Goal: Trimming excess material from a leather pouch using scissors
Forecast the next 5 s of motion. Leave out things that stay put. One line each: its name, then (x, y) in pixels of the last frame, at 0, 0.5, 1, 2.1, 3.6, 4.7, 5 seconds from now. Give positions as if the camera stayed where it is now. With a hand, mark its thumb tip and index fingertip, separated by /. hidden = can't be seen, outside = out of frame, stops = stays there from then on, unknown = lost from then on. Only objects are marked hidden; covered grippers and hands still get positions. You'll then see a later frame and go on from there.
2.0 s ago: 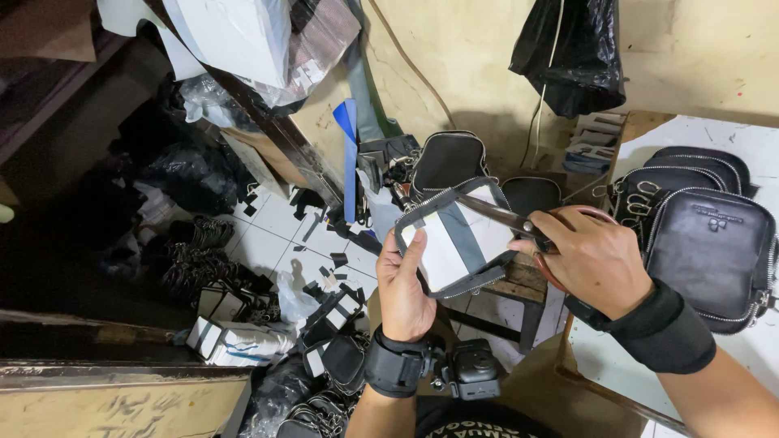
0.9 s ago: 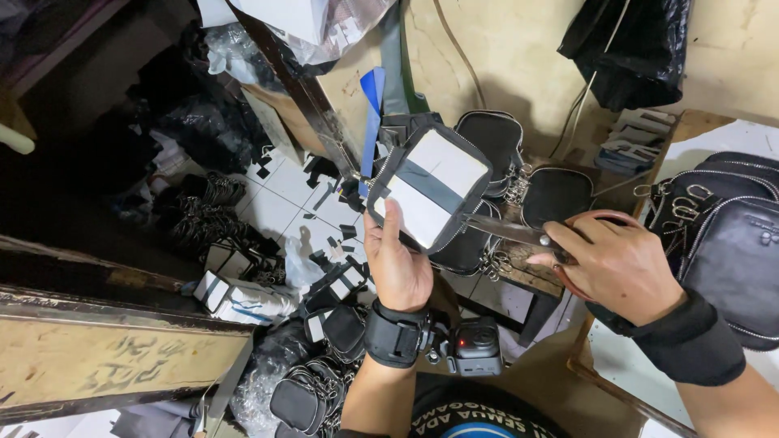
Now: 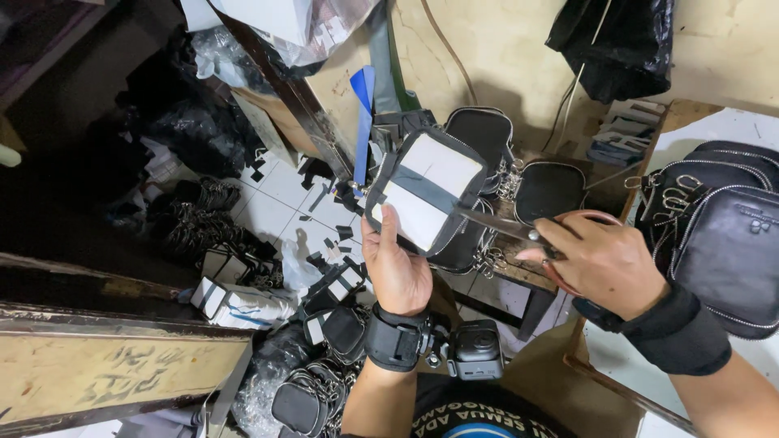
large scissors with reddish handles: (533, 236) (545, 228) (526, 243) (564, 213) (771, 152) outside (770, 167)
black zippered pouch panel with white backing: (426, 191) (416, 192) (428, 192) (414, 196) (473, 242) stops
black zippered pouch panel with white backing: (734, 258) (734, 258) (734, 258) (734, 258) (701, 243) (661, 160) (546, 148)
left hand: (383, 213)/(386, 197) (371, 217)/(371, 194) (380, 220)/(377, 196) (374, 220)/(370, 198) (617, 297)/(640, 267) (595, 180)/(601, 162) (469, 175)/(470, 173)
right hand: (525, 252)/(546, 226) (543, 238)/(558, 208) (527, 250)/(538, 220) (554, 226)/(586, 207) (721, 164)/outside outside (717, 178)/(764, 164)

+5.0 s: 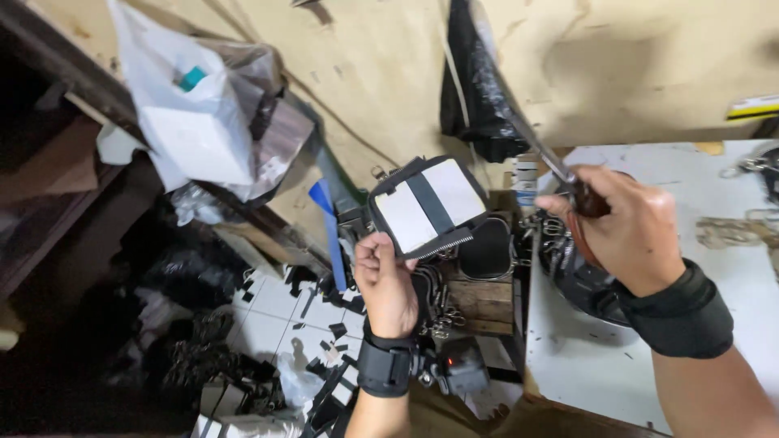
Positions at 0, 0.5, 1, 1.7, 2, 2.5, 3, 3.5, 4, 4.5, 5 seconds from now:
large scissors with reddish handles: (570, 183) (485, 229) (469, 260) (462, 266) (465, 263) (469, 262) (469, 260) (469, 260) (466, 264) stops
black zippered pouch panel with white backing: (427, 207) (414, 237) (326, 259) (335, 263) (336, 262) (392, 268) (408, 270) stops
left hand: (383, 241)/(385, 239) (400, 273)/(391, 254) (356, 292)/(330, 276) (369, 297)/(347, 283) (369, 295)/(345, 283) (386, 295)/(382, 281) (403, 297)/(399, 282) (399, 298)/(394, 283) (402, 298)/(398, 285) (405, 296)/(401, 284) (406, 296)/(404, 283)
right hand: (541, 199)/(567, 181) (465, 242)/(472, 213) (482, 264)/(469, 240) (464, 275)/(463, 247) (469, 274)/(480, 261) (477, 266)/(470, 244) (485, 263)/(470, 238) stops

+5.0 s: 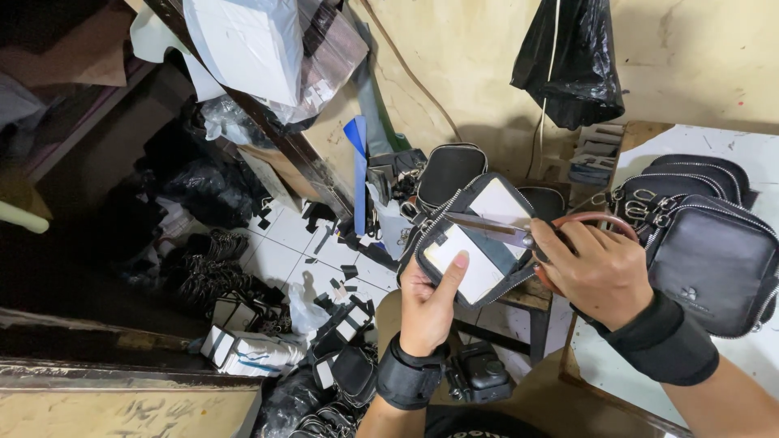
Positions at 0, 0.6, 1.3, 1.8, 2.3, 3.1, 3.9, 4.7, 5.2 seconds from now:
large scissors with reddish handles: (528, 238) (539, 233) (549, 229) (520, 246) (518, 252) (525, 246) (525, 247) (531, 234) (529, 237)
black zippered pouch panel with white backing: (478, 238) (479, 238) (470, 239) (477, 248) (463, 250) (464, 252) (464, 254) (412, 220) (410, 219)
left hand: (460, 261)/(458, 247) (457, 263)/(453, 245) (437, 250)/(440, 236) (444, 251)/(449, 246) (441, 252)/(438, 249) (444, 256)/(440, 250) (443, 256)/(438, 250) (392, 240)/(393, 227) (390, 244)/(388, 228)
right hand: (552, 245)/(541, 216) (556, 234)/(554, 216) (566, 234)/(558, 213) (545, 252)/(535, 222) (536, 259)/(529, 231) (549, 255)/(537, 224) (544, 258)/(534, 226) (543, 244)/(538, 221) (541, 241)/(536, 221)

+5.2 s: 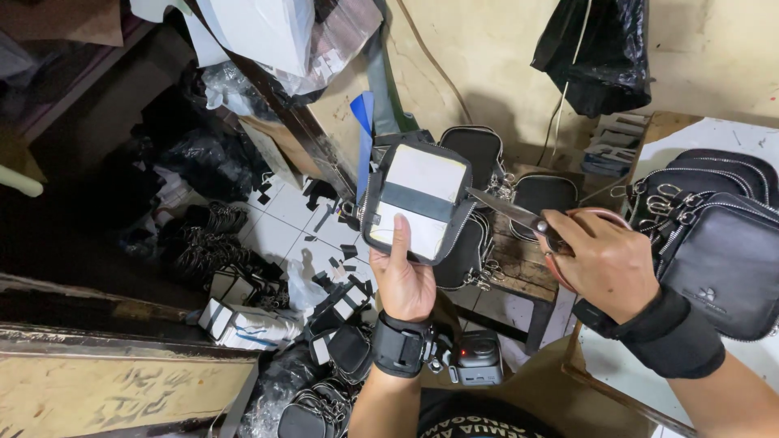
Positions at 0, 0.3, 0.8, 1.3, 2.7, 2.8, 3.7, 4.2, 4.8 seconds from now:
large scissors with reddish handles: (540, 225) (524, 244) (514, 251) (536, 236) (530, 236) (532, 236) (594, 203) (708, 167) outside
black zippered pouch panel with white backing: (417, 202) (414, 200) (418, 204) (413, 206) (420, 209) (421, 210) (453, 236) (476, 239) (476, 239)
left hand: (396, 227)/(395, 210) (394, 226)/(392, 209) (422, 230)/(405, 209) (412, 232)/(394, 209) (418, 233)/(403, 213) (417, 233)/(402, 213) (421, 271)/(440, 241) (461, 283)/(467, 226) (639, 325)/(684, 284)
right hand: (552, 230)/(550, 209) (541, 253)/(531, 225) (536, 262)/(525, 229) (550, 243)/(551, 212) (536, 239)/(543, 222) (531, 242)/(546, 230) (589, 205)/(607, 192) (672, 171)/(721, 152) outside

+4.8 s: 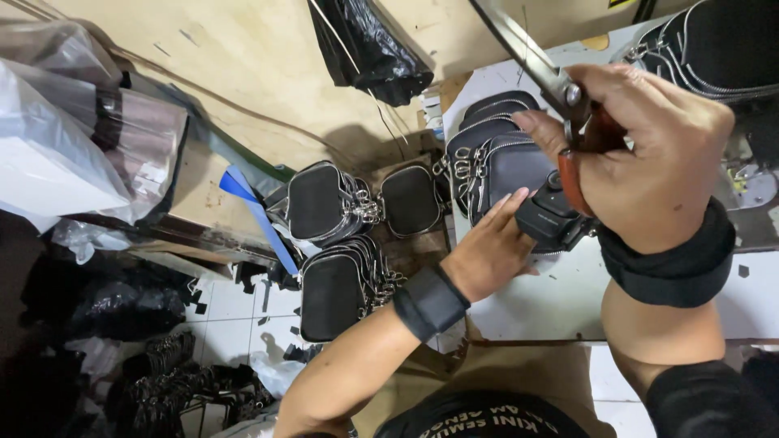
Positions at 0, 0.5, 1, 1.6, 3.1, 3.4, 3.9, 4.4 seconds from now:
large scissors with reddish handles: (570, 95) (592, 91) (548, 106) (536, 114) (393, 251) (393, 253) (392, 252) (397, 243)
black zippered pouch panel with white backing: (526, 189) (473, 171) (422, 182) (407, 185) (213, 289) (214, 292) (223, 288) (222, 293)
left hand: (533, 268)/(543, 216) (446, 208)/(461, 172) (412, 190)/(415, 170) (380, 199)/(389, 183) (255, 320)/(232, 301) (257, 321)/(235, 307) (264, 318)/(241, 303) (258, 323)/(237, 306)
right hand: (513, 112)/(568, 79) (537, 118)/(583, 78) (501, 122)/(549, 89) (500, 131)/(537, 99) (409, 250)/(391, 229) (415, 254)/(390, 229) (410, 251)/(389, 231) (396, 250)/(413, 240)

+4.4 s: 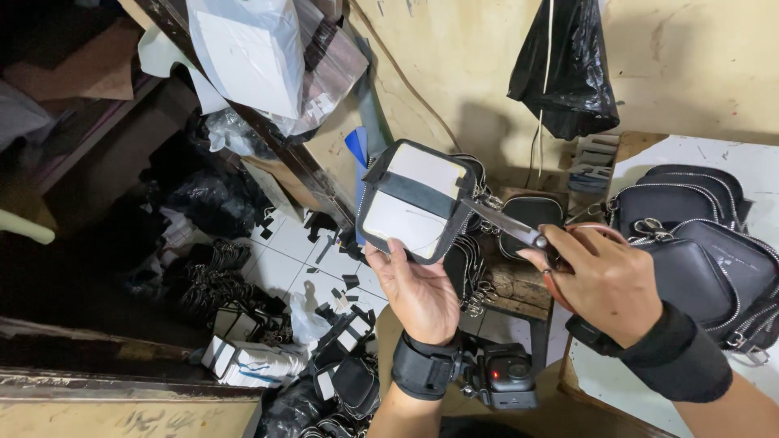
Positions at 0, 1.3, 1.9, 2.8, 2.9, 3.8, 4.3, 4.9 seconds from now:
large scissors with reddish handles: (538, 241) (508, 257) (541, 237) (499, 268) (504, 266) (507, 264) (506, 263) (536, 239)
black zippered pouch panel with white backing: (415, 200) (400, 211) (408, 203) (418, 209) (413, 209) (395, 213) (401, 213) (448, 252)
left hand: (392, 246)/(378, 224) (393, 258)/(364, 241) (378, 248)/(366, 224) (419, 241)/(369, 225) (411, 240)/(364, 222) (393, 250)/(352, 227) (399, 251)/(356, 228) (406, 245)/(395, 232)
right hand: (535, 246)/(556, 245) (514, 271)/(511, 243) (533, 249)/(550, 227) (512, 271)/(502, 247) (516, 267)/(510, 244) (521, 269)/(518, 240) (517, 267)/(517, 239) (532, 246)/(549, 233)

